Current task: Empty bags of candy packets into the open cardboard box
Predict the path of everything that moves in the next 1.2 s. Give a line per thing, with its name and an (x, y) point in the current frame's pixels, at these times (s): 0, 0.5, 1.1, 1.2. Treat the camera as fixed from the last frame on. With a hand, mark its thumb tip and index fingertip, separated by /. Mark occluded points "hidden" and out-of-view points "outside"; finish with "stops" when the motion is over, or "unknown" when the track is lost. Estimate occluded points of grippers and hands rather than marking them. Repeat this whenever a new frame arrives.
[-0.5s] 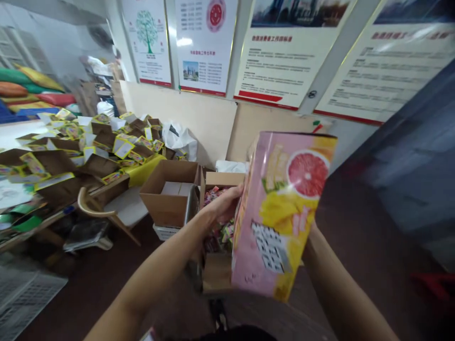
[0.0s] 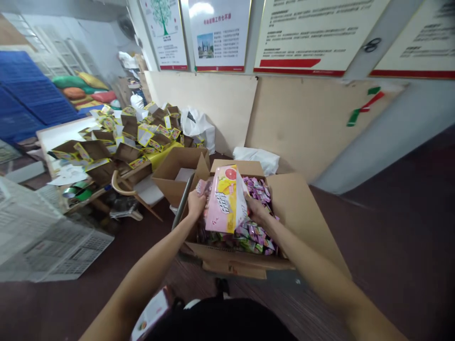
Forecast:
pink and yellow grapefruit candy bag: (225, 199) (232, 213) (239, 191) (244, 184)
left hand: (210, 192)/(209, 194) (207, 196)/(205, 198) (205, 185)/(211, 180) (208, 194)/(213, 182)
right hand: (242, 194)/(236, 196) (239, 202)/(238, 203) (263, 178)/(255, 179) (265, 176)/(257, 176)

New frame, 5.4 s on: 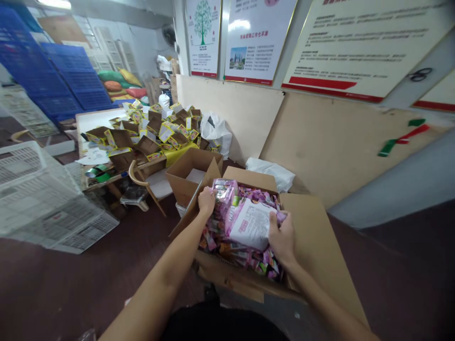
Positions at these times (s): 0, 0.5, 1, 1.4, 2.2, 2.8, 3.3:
purple and white candy bag: (243, 216) (249, 218) (260, 214) (265, 214) (275, 218) (290, 219) (295, 220)

